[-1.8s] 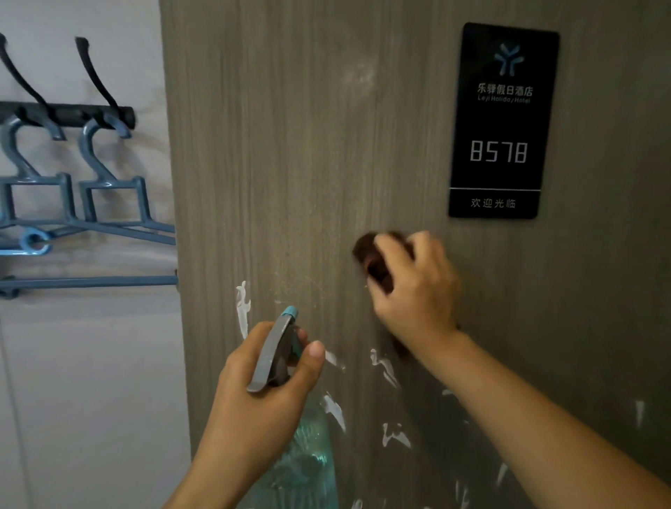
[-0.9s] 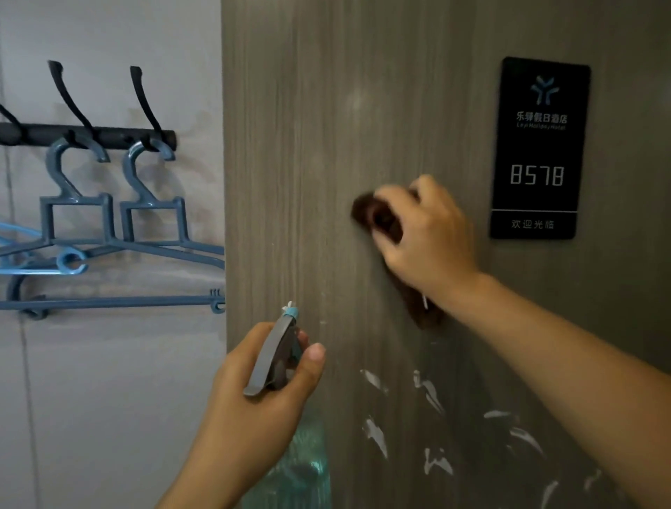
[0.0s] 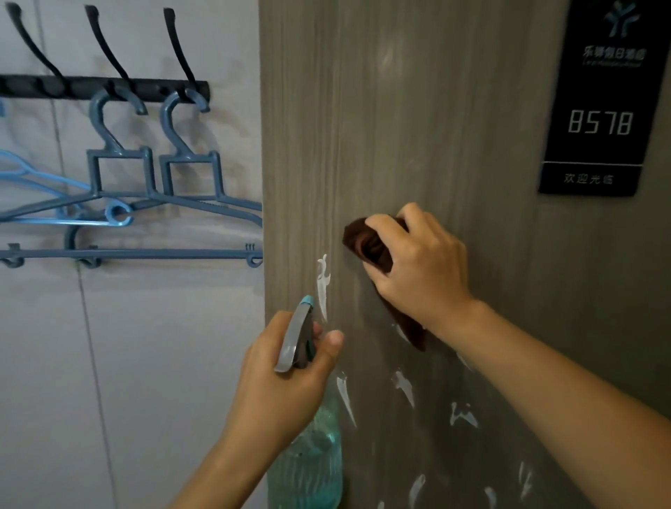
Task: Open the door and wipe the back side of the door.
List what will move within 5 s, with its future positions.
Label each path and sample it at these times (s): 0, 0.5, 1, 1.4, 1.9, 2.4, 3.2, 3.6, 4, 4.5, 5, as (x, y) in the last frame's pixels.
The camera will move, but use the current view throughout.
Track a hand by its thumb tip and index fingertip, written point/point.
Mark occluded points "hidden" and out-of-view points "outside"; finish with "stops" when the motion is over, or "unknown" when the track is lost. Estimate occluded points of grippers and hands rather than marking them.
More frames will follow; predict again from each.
teal spray bottle: (308, 411) (266, 410) (243, 412) (251, 403) (252, 411) (298, 414) (262, 385) (270, 378) (257, 391) (255, 411) (291, 395)
dark brown cloth: (377, 252) (326, 335) (318, 337) (337, 254) (328, 282) (336, 303) (377, 162) (390, 153) (347, 224) (326, 288) (370, 237)
left hand: (338, 331)/(320, 340) (291, 333)/(289, 331) (273, 333)/(274, 330) (284, 316)/(280, 321) (283, 322)/(282, 326) (320, 334)/(319, 319) (289, 325)/(284, 315) (296, 313)/(294, 305) (283, 309)/(280, 307) (284, 312)/(278, 315) (318, 292)/(308, 299)
right hand: (364, 253)/(375, 226) (321, 350)/(322, 315) (312, 343)/(321, 313) (323, 261)/(339, 235) (319, 285)/(331, 257) (320, 295)/(327, 260) (349, 190)/(391, 137) (371, 159)/(390, 130) (335, 232)/(343, 192) (322, 301)/(318, 269) (362, 249)/(373, 205)

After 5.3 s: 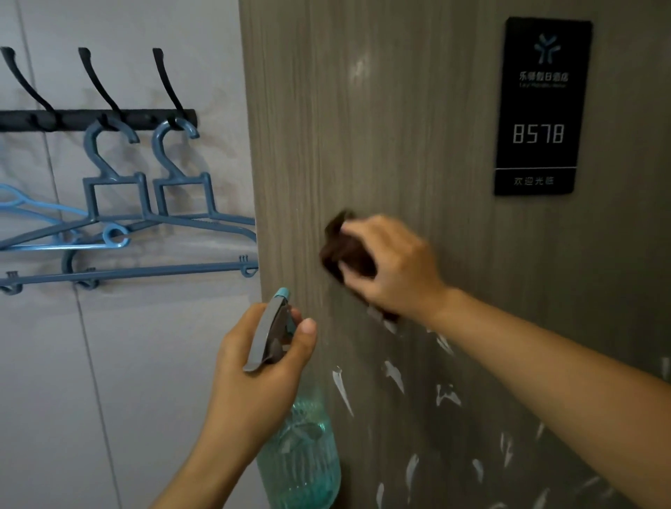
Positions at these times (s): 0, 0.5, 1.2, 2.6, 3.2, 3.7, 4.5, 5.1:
teal spray bottle: (294, 404) (265, 421) (277, 432) (464, 411) (441, 417) (433, 421) (418, 445) (397, 467)
dark brown cloth: (350, 255) (319, 351) (372, 316) (484, 290) (457, 296) (462, 288) (462, 344) (452, 319)
left hand: (310, 319)/(305, 322) (281, 332)/(277, 333) (295, 347)/(290, 349) (456, 352)/(451, 357) (437, 353)/(427, 357) (429, 359)/(423, 360) (412, 373)/(410, 380) (406, 397)/(396, 405)
right hand: (345, 261)/(350, 225) (321, 367)/(316, 332) (366, 309)/(377, 284) (473, 288)/(484, 272) (446, 297)/(453, 282) (449, 288)/(459, 274) (447, 345)/(457, 326) (440, 325)/(456, 294)

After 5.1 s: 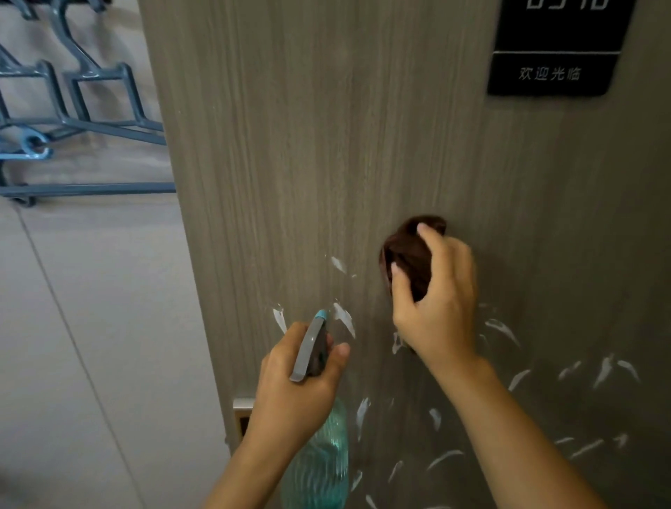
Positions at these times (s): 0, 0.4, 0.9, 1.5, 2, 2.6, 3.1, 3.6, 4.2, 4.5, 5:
teal spray bottle: (317, 415) (289, 409) (262, 399) (259, 396) (242, 419) (219, 411) (203, 405) (197, 398) (187, 409) (205, 410) (255, 454)
dark brown cloth: (412, 260) (345, 296) (362, 231) (359, 249) (376, 290) (296, 262) (285, 271) (272, 294) (285, 325) (290, 323) (327, 380)
left hand: (343, 343)/(330, 350) (309, 338)/(300, 341) (285, 330)/(280, 333) (280, 327)/(275, 329) (262, 351)/(257, 352) (241, 344)/(235, 344) (225, 338)/(219, 338) (218, 332)/(213, 331) (206, 337)/(202, 336) (219, 340)/(216, 338) (288, 380)/(284, 380)
right hand: (398, 266)/(421, 230) (338, 312)/(338, 284) (349, 238)/(365, 210) (345, 251)/(365, 224) (364, 284)/(382, 262) (281, 265)/(292, 241) (271, 266)/(284, 244) (257, 297)/(268, 274) (271, 337)/(280, 310) (277, 336)/(288, 308) (317, 339)/(333, 316)

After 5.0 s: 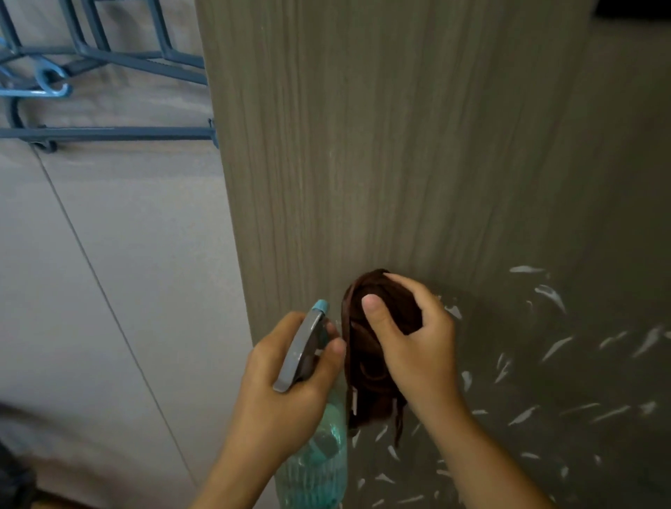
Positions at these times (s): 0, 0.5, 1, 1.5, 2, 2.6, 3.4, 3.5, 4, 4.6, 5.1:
teal spray bottle: (312, 409) (408, 395) (476, 413) (440, 396) (449, 423) (377, 478) (322, 403) (313, 405) (293, 390) (279, 419) (285, 429)
dark brown cloth: (379, 341) (447, 342) (518, 362) (534, 345) (493, 361) (440, 427) (395, 244) (387, 276) (356, 238) (335, 292) (340, 311)
left hand: (342, 340)/(338, 339) (405, 337)/(405, 326) (486, 326)/(461, 320) (460, 323)/(438, 320) (475, 351)/(456, 345) (396, 403)/(386, 397) (340, 335)/(333, 329) (334, 338)/(325, 330) (310, 319)/(304, 317) (298, 346)/(291, 346) (304, 353)/(299, 350)
right hand: (370, 299)/(382, 276) (465, 332)/(468, 273) (522, 327)/(505, 320) (539, 291)/(543, 300) (545, 308)/(493, 314) (453, 361)/(449, 377) (373, 250)/(390, 213) (364, 285)/(372, 254) (327, 242)/(337, 220) (317, 296)/(322, 280) (324, 311)/(331, 297)

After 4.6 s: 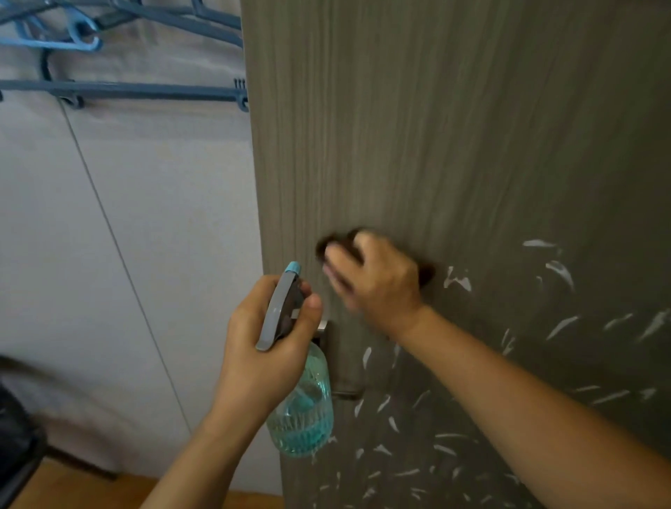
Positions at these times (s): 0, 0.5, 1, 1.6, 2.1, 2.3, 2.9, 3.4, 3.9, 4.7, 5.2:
teal spray bottle: (297, 362) (302, 371) (379, 371) (596, 383) outside outside outside outside outside outside outside
dark brown cloth: (350, 255) (354, 275) (446, 336) outside outside outside outside outside outside outside outside
left hand: (317, 297)/(310, 296) (322, 304)/(317, 301) (401, 311)/(395, 309) (620, 327)/(610, 335) outside outside outside outside outside outside outside
right hand: (333, 258)/(338, 243) (339, 273)/(346, 261) (431, 329)/(440, 313) outside outside outside outside outside outside outside outside

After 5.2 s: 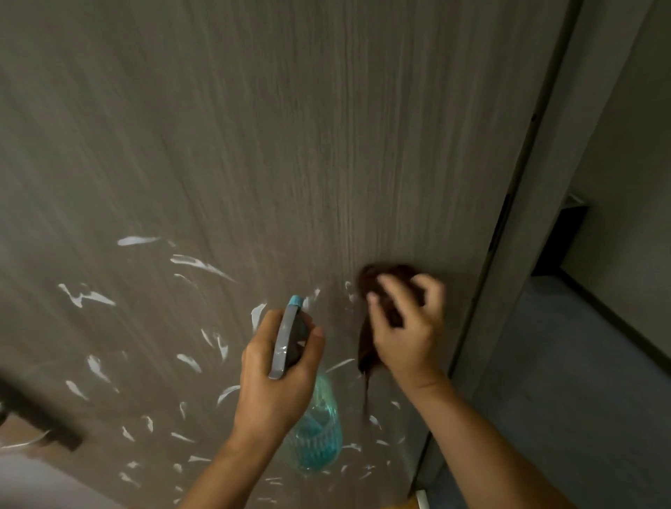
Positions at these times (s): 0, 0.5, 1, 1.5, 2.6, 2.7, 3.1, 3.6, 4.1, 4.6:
teal spray bottle: (308, 386) (300, 381) (291, 382) (299, 385) (306, 414) (306, 414) (300, 410) (275, 403) (271, 398) (256, 399)
dark brown cloth: (385, 299) (376, 304) (387, 303) (356, 324) (330, 337) (329, 341) (399, 293) (387, 284) (358, 317) (384, 292)
left hand: (319, 329)/(312, 333) (309, 324)/(302, 326) (298, 326)/(294, 326) (309, 326)/(303, 329) (307, 356)/(308, 342) (306, 357)/(308, 341) (306, 343)/(304, 344) (281, 338)/(280, 337) (274, 335)/(274, 333) (257, 336)/(257, 335)
right hand: (380, 292)/(388, 275) (370, 291)/(380, 276) (382, 287)/(394, 272) (349, 312)/(358, 294) (344, 322)/(325, 301) (345, 327)/(327, 305) (397, 284)/(412, 269) (359, 297)/(380, 275) (345, 327)/(355, 298) (353, 302)/(383, 275)

